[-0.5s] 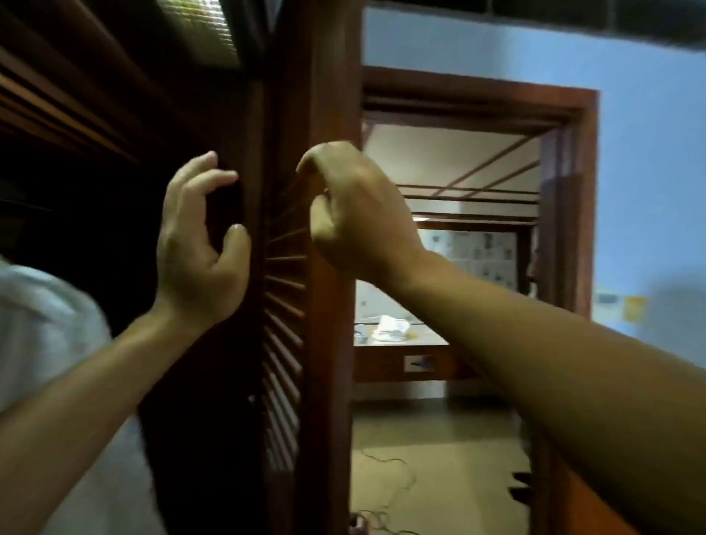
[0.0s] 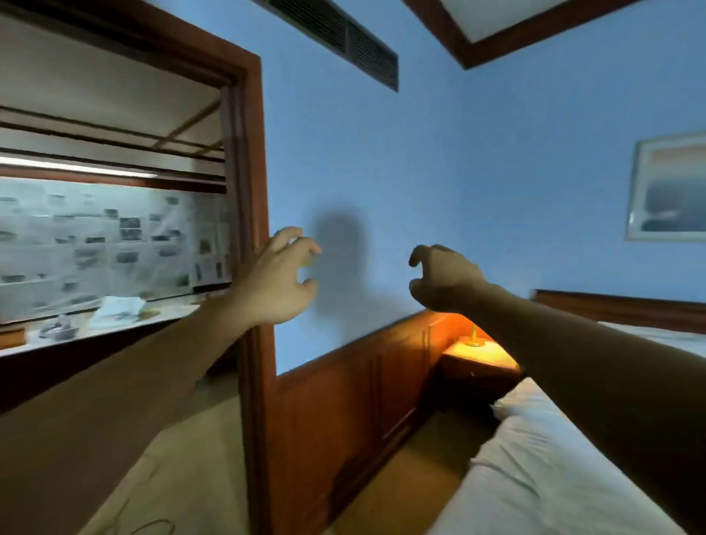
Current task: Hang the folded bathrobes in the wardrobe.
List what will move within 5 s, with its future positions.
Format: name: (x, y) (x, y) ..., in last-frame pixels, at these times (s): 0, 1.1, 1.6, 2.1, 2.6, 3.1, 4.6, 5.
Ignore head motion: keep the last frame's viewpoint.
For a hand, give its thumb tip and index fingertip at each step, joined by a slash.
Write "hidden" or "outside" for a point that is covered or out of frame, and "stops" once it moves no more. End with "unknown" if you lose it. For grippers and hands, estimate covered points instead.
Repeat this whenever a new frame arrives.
left hand: (312, 282)/(318, 253) (651, 412)/(657, 397) (636, 460)/(638, 451) (639, 494)/(644, 473) (640, 520)/(638, 482) (638, 453)/(623, 453) unknown
right hand: (415, 281)/(411, 261) outside outside outside outside outside (100, 429)/(166, 409) unknown

